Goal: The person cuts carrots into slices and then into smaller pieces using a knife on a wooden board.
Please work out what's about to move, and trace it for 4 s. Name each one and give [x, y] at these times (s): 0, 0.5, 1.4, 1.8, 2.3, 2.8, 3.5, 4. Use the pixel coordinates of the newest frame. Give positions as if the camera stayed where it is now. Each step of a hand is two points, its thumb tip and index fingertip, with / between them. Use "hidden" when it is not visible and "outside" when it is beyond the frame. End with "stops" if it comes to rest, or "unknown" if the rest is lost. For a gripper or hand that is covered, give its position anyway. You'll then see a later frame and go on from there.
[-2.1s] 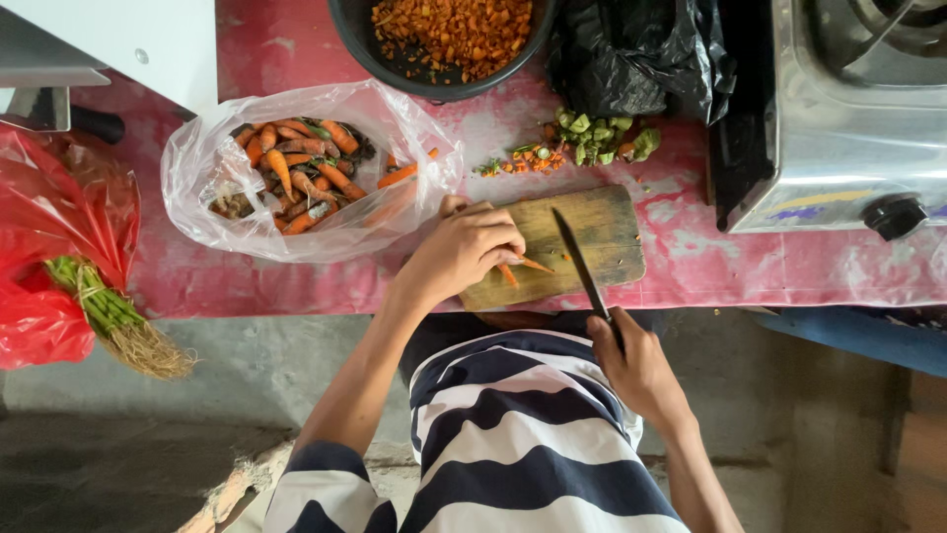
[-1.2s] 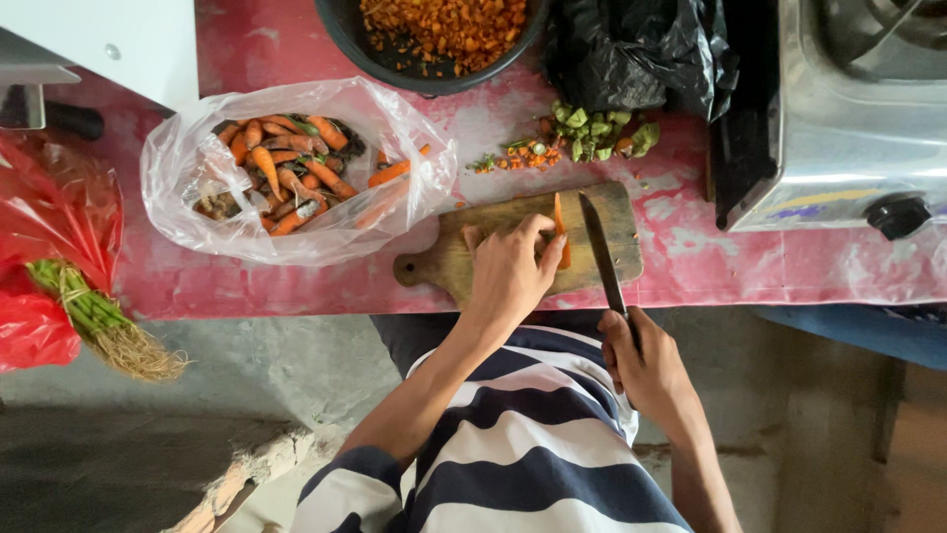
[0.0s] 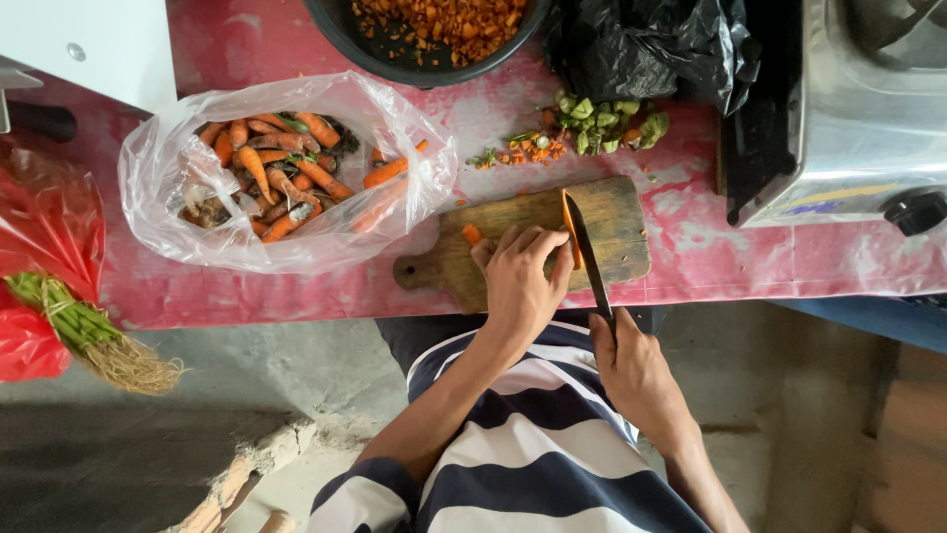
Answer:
black kitchen knife: [590, 264] [585, 260] [585, 259] [579, 257] [574, 239] [581, 242] [586, 242] [590, 235]
right hand: [597, 322]/[607, 337] [587, 313]/[599, 332] [588, 316]/[602, 329] [582, 314]/[596, 328] [578, 294]/[593, 299] [584, 291]/[584, 294] [587, 291]/[592, 297] [592, 281]/[605, 295]

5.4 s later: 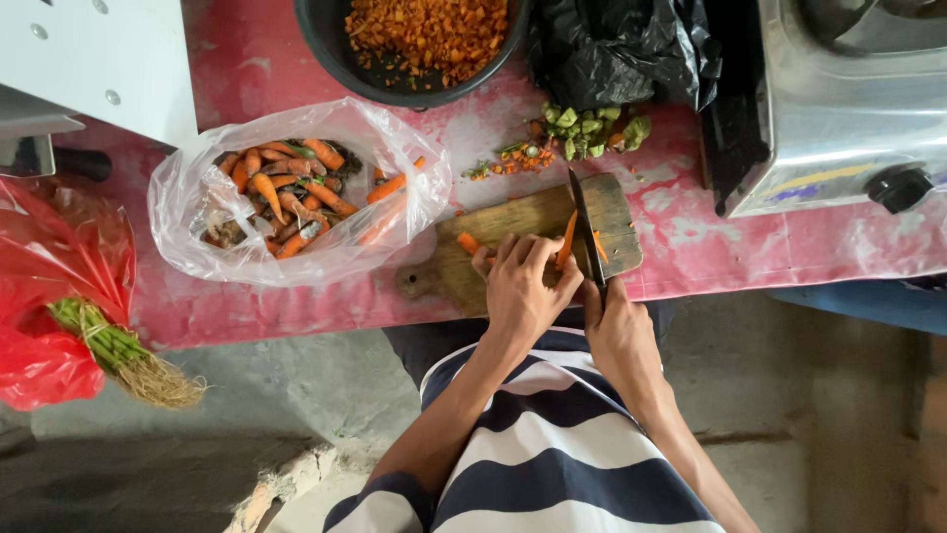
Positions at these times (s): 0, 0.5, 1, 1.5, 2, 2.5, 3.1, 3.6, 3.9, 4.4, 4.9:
black kitchen knife: [587, 237] [601, 244] [587, 265] [582, 262] [581, 258] [575, 257] [569, 258] [567, 249] stops
thin tapered carrot piece: [567, 240] [566, 231] [568, 240] [564, 237] [564, 231] [556, 226] [550, 213] stops
left hand: [570, 260]/[560, 249] [569, 249]/[558, 243] [562, 249]/[559, 243] [557, 247]/[556, 240] [558, 247]/[556, 240] [552, 243]/[553, 234] [549, 240]/[547, 232] [568, 232]/[547, 227] [571, 225]/[542, 230] [566, 221]/[540, 238] [552, 225]/[545, 220]
right hand: [592, 287]/[603, 291] [603, 295]/[602, 314] [594, 315]/[604, 350] [585, 315]/[593, 341] [583, 310]/[596, 331] [575, 312]/[592, 330] [569, 311]/[588, 323] [567, 306]/[583, 319] [568, 301]/[583, 312] [564, 299]/[578, 310] [570, 294]/[565, 317]

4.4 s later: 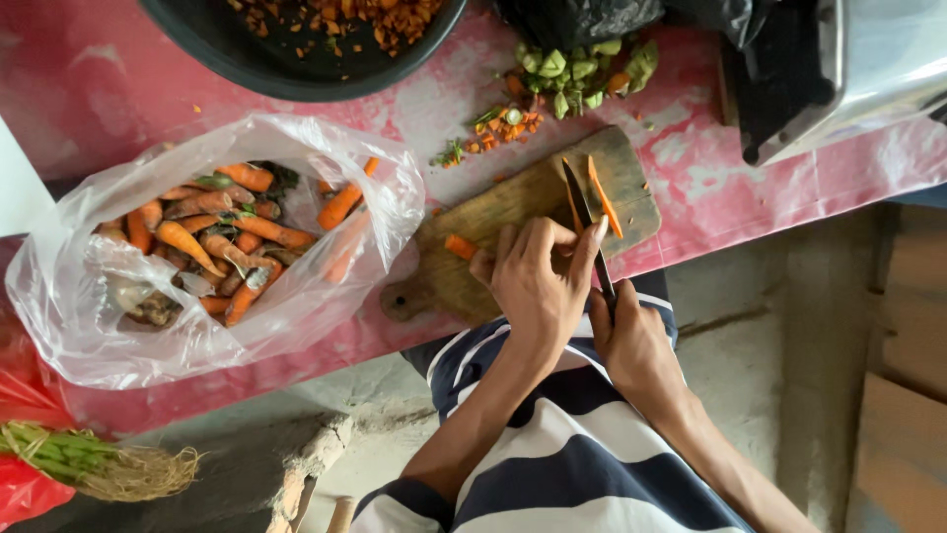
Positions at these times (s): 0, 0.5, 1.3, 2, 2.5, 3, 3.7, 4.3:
black kitchen knife: [589, 234] [598, 239] [603, 228] [596, 222] [608, 226] [633, 235] [604, 250] [597, 251]
thin tapered carrot piece: [574, 209] [576, 214] [580, 226] [584, 220] [586, 221] [587, 222] [600, 225] [600, 225]
thick carrot piece: [462, 247] [462, 247] [462, 247] [462, 247] [462, 247] [462, 247] [492, 246] [547, 224]
left hand: [602, 228]/[571, 253] [585, 236]/[575, 231] [581, 247]/[576, 225] [586, 253]/[586, 231] [597, 257]/[590, 234] [597, 251]/[587, 232] [541, 291]/[504, 264] [550, 251]/[543, 215]
right hand: [596, 300]/[611, 307] [604, 297]/[600, 321] [615, 282]/[607, 298] [608, 276]/[625, 274] [623, 275]/[610, 299] [648, 309]/[632, 302] [623, 312]/[618, 316] [626, 320]/[611, 316]

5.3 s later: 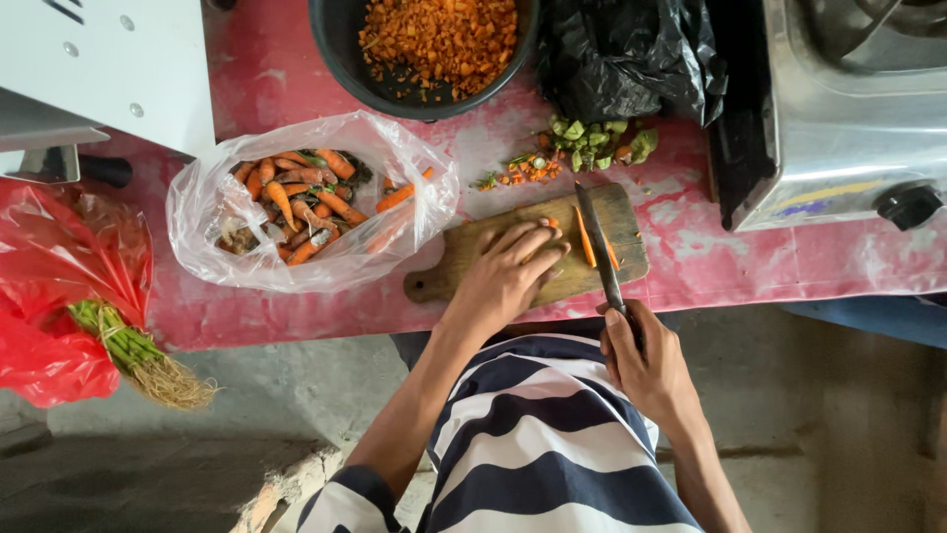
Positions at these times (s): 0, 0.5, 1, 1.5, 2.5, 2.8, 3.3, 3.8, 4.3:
black kitchen knife: [599, 252] [608, 253] [596, 262] [592, 279] [569, 276] [568, 275] stops
thick carrot piece: [550, 227] [526, 221] [543, 266] [547, 241] stops
left hand: [548, 274]/[563, 247] [523, 259]/[522, 227] [538, 247]/[530, 240] [552, 254]/[541, 226] [543, 272]/[538, 240] [543, 271]/[537, 243] [540, 274]/[541, 258] [537, 278]/[541, 253] [537, 278]/[540, 250]
right hand: [611, 312]/[601, 320] [618, 313]/[606, 318] [612, 326]/[605, 331] [607, 338]/[604, 344] [587, 336]/[586, 342] [585, 334]/[584, 339] [584, 326]/[592, 334] [577, 323]/[594, 333] [578, 322]/[594, 329]

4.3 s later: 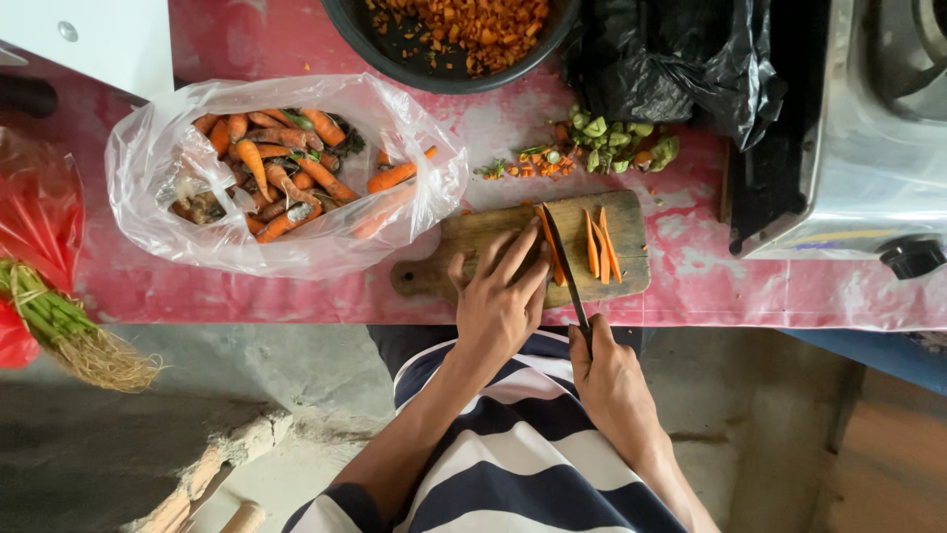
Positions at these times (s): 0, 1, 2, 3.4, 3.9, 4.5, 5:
black kitchen knife: [568, 272] [552, 222] [557, 237] [565, 262] [569, 261] [579, 279] [588, 283]
thick carrot piece: [550, 246] [542, 215] [542, 215] [538, 234] [548, 250] stops
left hand: [539, 282]/[546, 253] [648, 274]/[649, 234] [669, 277]/[681, 211] [564, 282]/[563, 245] [561, 285]/[553, 254] stops
right hand: [574, 332]/[589, 340] [579, 337]/[582, 352] [574, 335]/[575, 340] [570, 321]/[575, 314] [572, 322]/[584, 313] [582, 340]/[589, 353] [586, 332]/[602, 331]

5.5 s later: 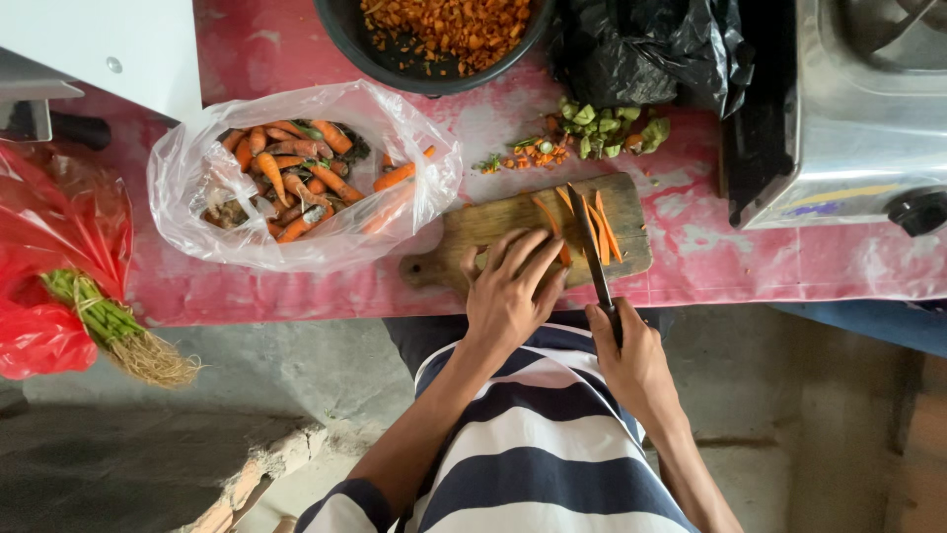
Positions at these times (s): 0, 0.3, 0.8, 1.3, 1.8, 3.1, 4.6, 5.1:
black kitchen knife: [592, 252] [585, 258] [580, 261] [570, 257] [567, 254] [565, 252] [555, 228] [550, 217]
left hand: [564, 273]/[558, 239] [558, 270]/[555, 245] [556, 268]/[552, 252] [546, 269]/[546, 258] [546, 269]/[546, 261] [542, 265]/[545, 253] [720, 230]/[703, 146] [695, 228]/[666, 147]

